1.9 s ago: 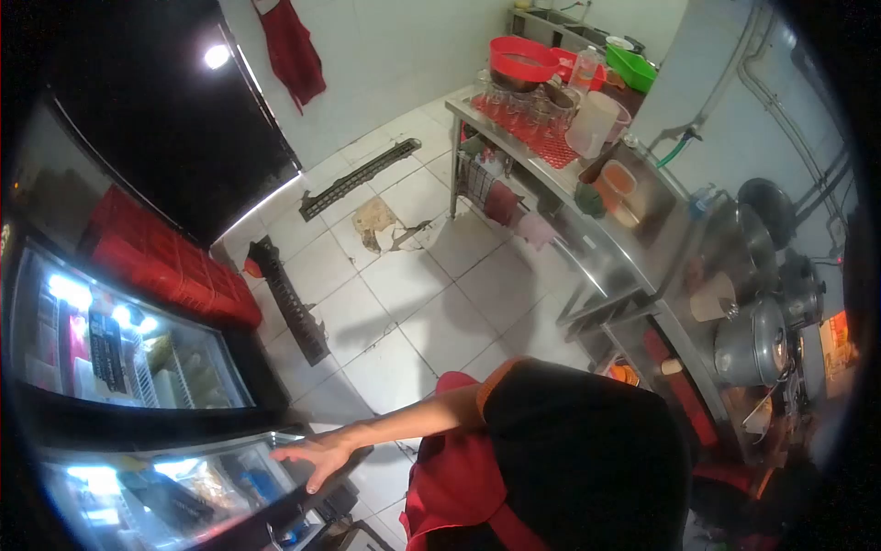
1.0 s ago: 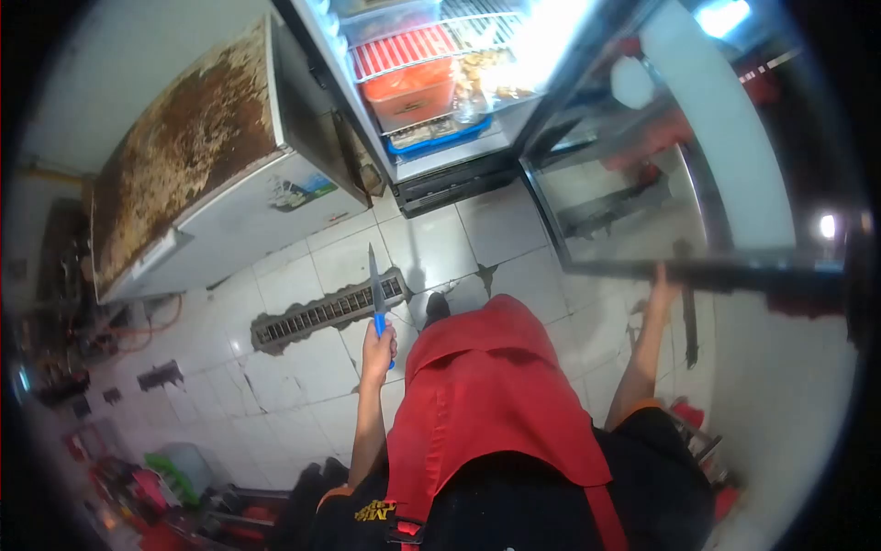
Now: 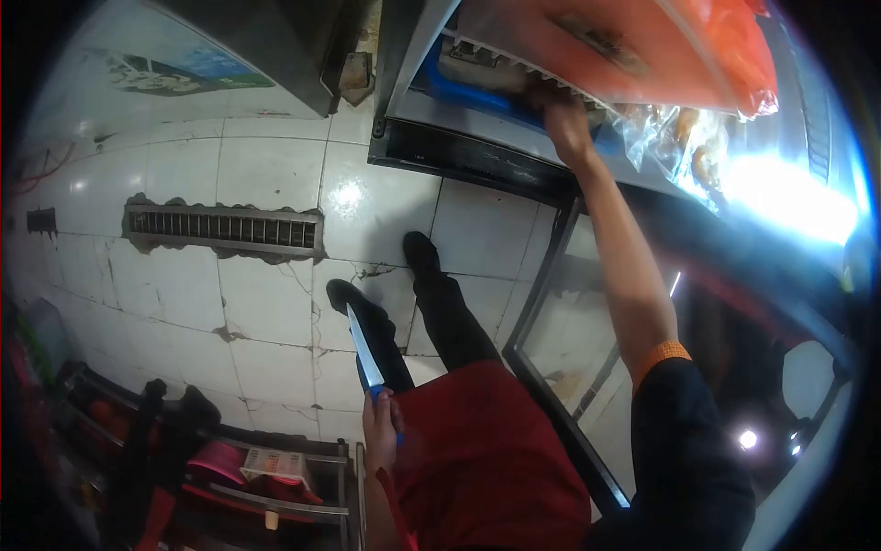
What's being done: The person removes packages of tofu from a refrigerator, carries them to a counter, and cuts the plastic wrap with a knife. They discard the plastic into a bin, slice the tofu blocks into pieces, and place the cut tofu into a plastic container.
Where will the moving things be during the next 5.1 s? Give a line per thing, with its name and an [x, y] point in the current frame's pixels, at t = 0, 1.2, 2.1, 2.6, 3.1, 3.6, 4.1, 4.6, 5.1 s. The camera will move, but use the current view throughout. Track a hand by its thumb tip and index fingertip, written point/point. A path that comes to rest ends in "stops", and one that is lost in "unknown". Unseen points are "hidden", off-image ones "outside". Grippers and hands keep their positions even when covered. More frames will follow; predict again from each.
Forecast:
blue-handled knife: [372, 375] [355, 192] [345, 200] [366, 193] [390, 152] [373, 167] [361, 179] stops
plastic-wrapped tofu pack: hidden [398, 257] [391, 263] [409, 252] [431, 216] hidden hidden hidden hidden
plastic-wrapped tofu pack: hidden [542, 93] [542, 93] [552, 97] [550, 125] [423, 222] [415, 243] [411, 244] [415, 235]
plastic-wrapped tofu pack: hidden hidden hidden hidden hidden hidden hidden [502, 74] [526, 83]
left hand: [382, 390]/[391, 391] [352, 283]/[370, 242] [370, 287]/[372, 248] [389, 275]/[391, 239] [413, 233]/[413, 197] [352, 234]/[386, 204] [342, 257]/[369, 214] [339, 259]/[370, 219] [341, 250]/[370, 215]
right hand: [531, 90]/[524, 83] [512, 238]/[514, 237] [571, 96]/[570, 79] [573, 102]/[572, 86] [595, 136]/[586, 122] [464, 219]/[472, 173] [526, 72]/[523, 68] [504, 53]/[495, 49] [561, 66]/[547, 58]

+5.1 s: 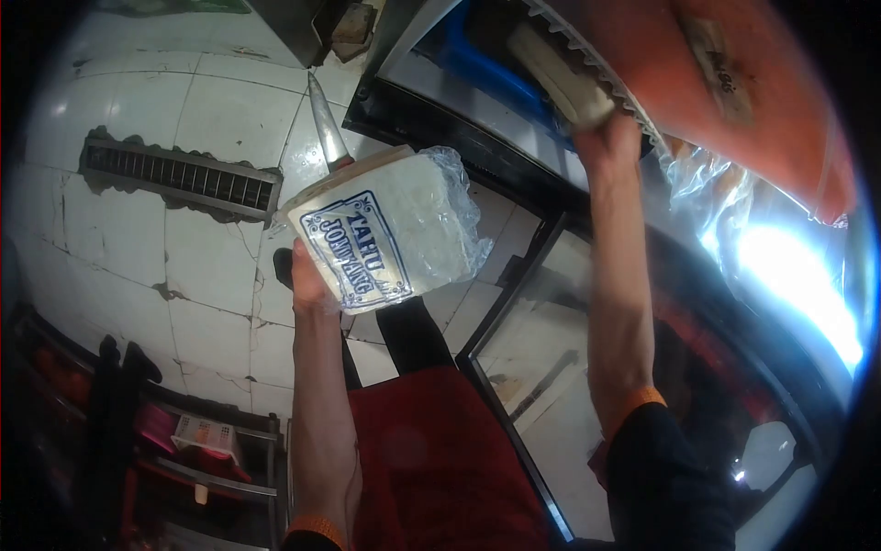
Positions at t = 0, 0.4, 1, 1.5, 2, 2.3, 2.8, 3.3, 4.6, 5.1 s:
blue-handled knife: [332, 141] [337, 138] hidden hidden hidden hidden hidden hidden [183, 238] [48, 378]
plastic-wrapped tofu pack: [562, 79] [519, 173] [386, 252] hidden hidden hidden hidden hidden hidden hidden
plastic-wrapped tofu pack: hidden hidden hidden hidden hidden hidden hidden [636, 176] [312, 499] outside
right hand: [610, 73]/[593, 59] [568, 180]/[543, 161] [457, 228]/[463, 151] [610, 127]/[627, 119] [598, 101]/[606, 84] [603, 98]/[612, 81] [637, 121]/[650, 110] [661, 205]/[652, 179] outside unknown

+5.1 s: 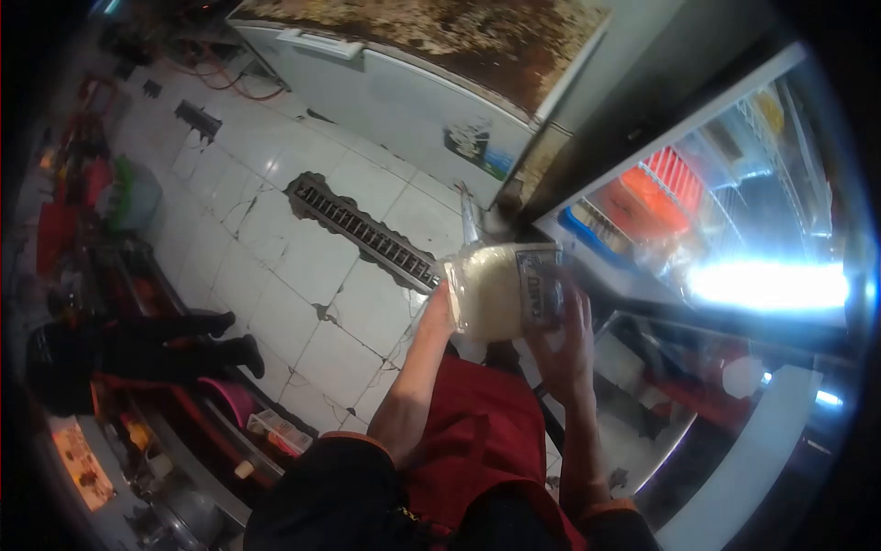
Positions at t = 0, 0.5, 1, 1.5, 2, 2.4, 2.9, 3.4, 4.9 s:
blue-handled knife: [471, 227] [418, 238] [365, 249] [245, 233] [206, 161] [161, 122] [154, 94] [150, 78] [197, 27]
plastic-wrapped tofu pack: [504, 292] [477, 357] [380, 325] [268, 276] [223, 160] [164, 120] [141, 111] [148, 82] [220, 17]
left hand: [447, 264]/[475, 255] [410, 326]/[436, 320] [338, 304]/[365, 292] [243, 292]/[271, 266] [206, 194]/[220, 180] [155, 144]/[173, 128] [132, 129]/[146, 120] [140, 91]/[152, 86] [198, 28]/[201, 30]
right hand: [533, 325]/[562, 267] [485, 408]/[508, 365] [381, 384]/[380, 338] [250, 279]/[268, 230] [205, 146]/[212, 141] [149, 107]/[155, 111] [132, 98]/[143, 95] [141, 74]/[152, 71] [215, 16]/[219, 18]

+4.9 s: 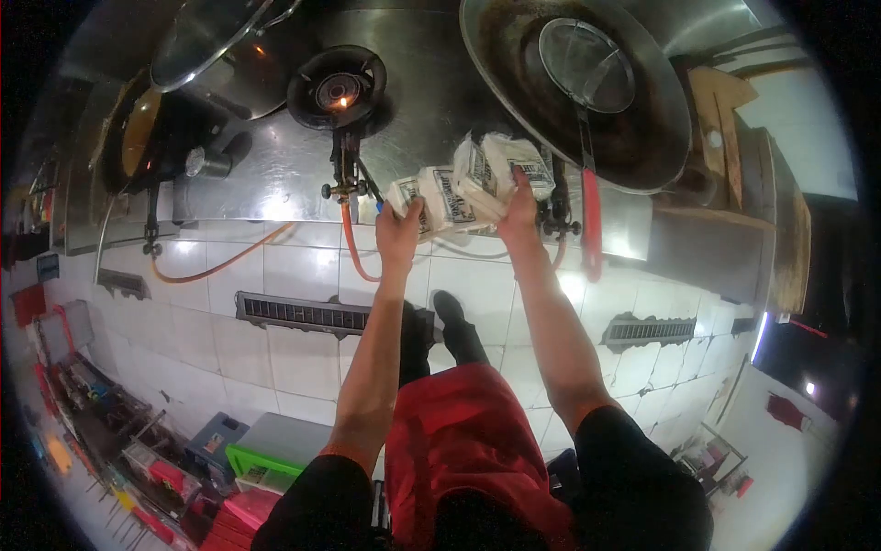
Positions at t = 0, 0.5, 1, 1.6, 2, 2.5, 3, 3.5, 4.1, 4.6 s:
blue-handled knife: [374, 190] [374, 212] [451, 292] [546, 406] [539, 402] [568, 412] [553, 355] [513, 217] [491, 285] [365, 324]
plastic-wrapped tofu pack: [520, 165] [522, 166] [522, 166] [522, 166] [522, 166] [523, 166] [496, 160] [475, 170] [386, 208] [355, 369]
left hand: [417, 200]/[411, 198] [414, 241]/[392, 216] [454, 346]/[452, 326] [444, 234]/[429, 204] [523, 209]/[524, 176] [530, 167]/[521, 148] [504, 128]/[500, 122] [461, 147]/[458, 139] [391, 241]/[380, 220] [330, 425]/[318, 404]
right hand: [515, 166]/[500, 162] [443, 201]/[452, 192] [442, 327]/[445, 306] [548, 407]/[541, 402] [540, 408]/[535, 404] [568, 417]/[561, 413] [538, 360]/[542, 363] [491, 212]/[484, 205] [465, 280]/[470, 263] [370, 364]/[357, 341]

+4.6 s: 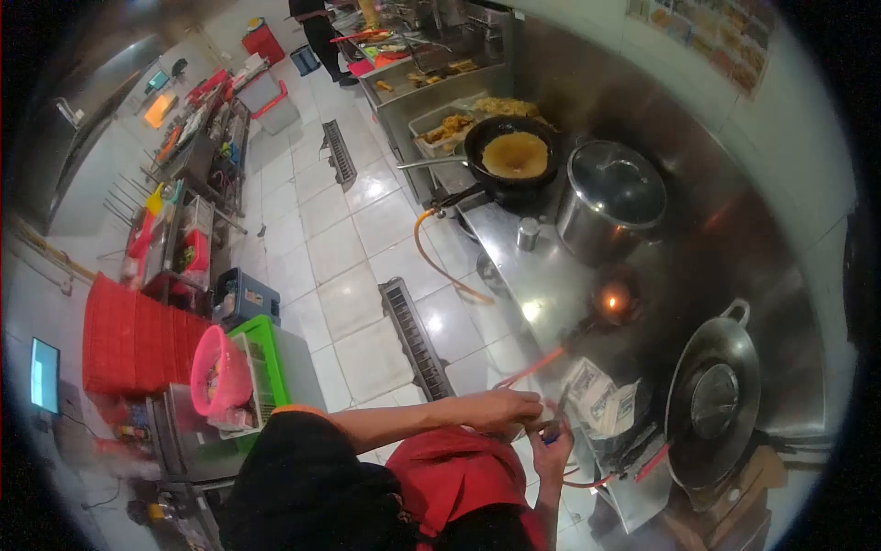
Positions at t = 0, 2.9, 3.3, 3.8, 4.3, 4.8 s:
blue-handled knife: [559, 410] hidden [403, 396] [488, 449] [467, 447] [418, 332]
plastic-wrapped tofu pack: [530, 420] hidden [428, 374] [471, 433] [462, 434] [425, 349]
blue plastic trash bin: [248, 300] [266, 292] [335, 278] [425, 321] [464, 341] [471, 338]
left hand: [522, 427]/[532, 415] [273, 307]/[275, 312] [312, 301]/[315, 302] [382, 328]/[385, 321] [417, 348]/[418, 348] [404, 349]/[419, 347]
right hand: [537, 425]/[546, 412] [410, 329]/[421, 331] [427, 375]/[428, 379] [469, 444]/[466, 448] [457, 444]/[455, 449] [410, 359]/[418, 357]

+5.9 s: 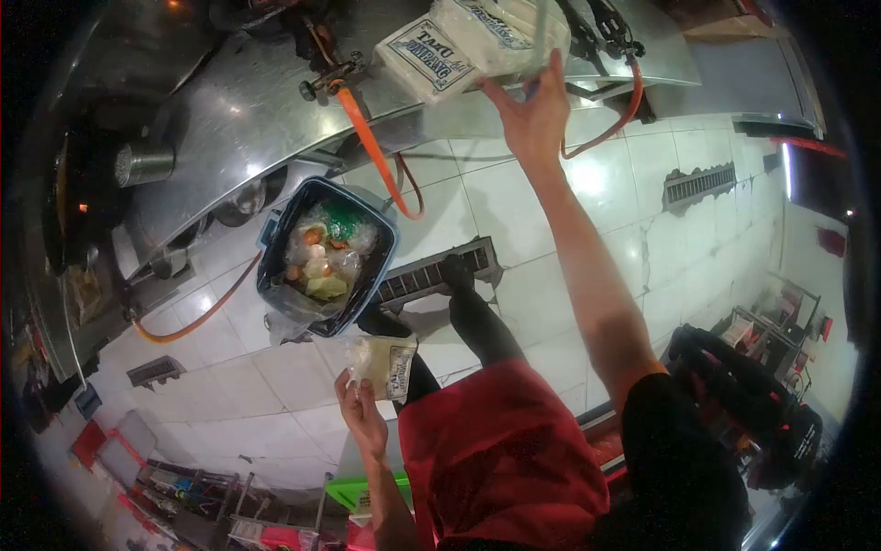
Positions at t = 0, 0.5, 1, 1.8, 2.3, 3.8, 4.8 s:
blue-handled knife: [541, 48] [513, 149] [380, 295] [368, 292] [328, 336] [207, 498] [221, 477]
plastic-wrapped tofu pack: [516, 25] outside stops
plastic-wrapped tofu pack: [383, 366] [378, 342] [352, 309] [343, 315] [274, 307] [147, 477] [171, 505]
left hand: [364, 378]/[367, 370] [372, 362]/[372, 351] [356, 339]/[351, 337] [320, 338]/[320, 338] [268, 308]/[272, 307] [143, 535]/[138, 533] [82, 467]/[75, 457]
right hand: [493, 76]/[534, 68] [444, 181]/[484, 170] [366, 314]/[373, 314] [359, 330]/[369, 328] [314, 375]/[332, 370] [233, 467]/[189, 448] [229, 519]/[206, 448]

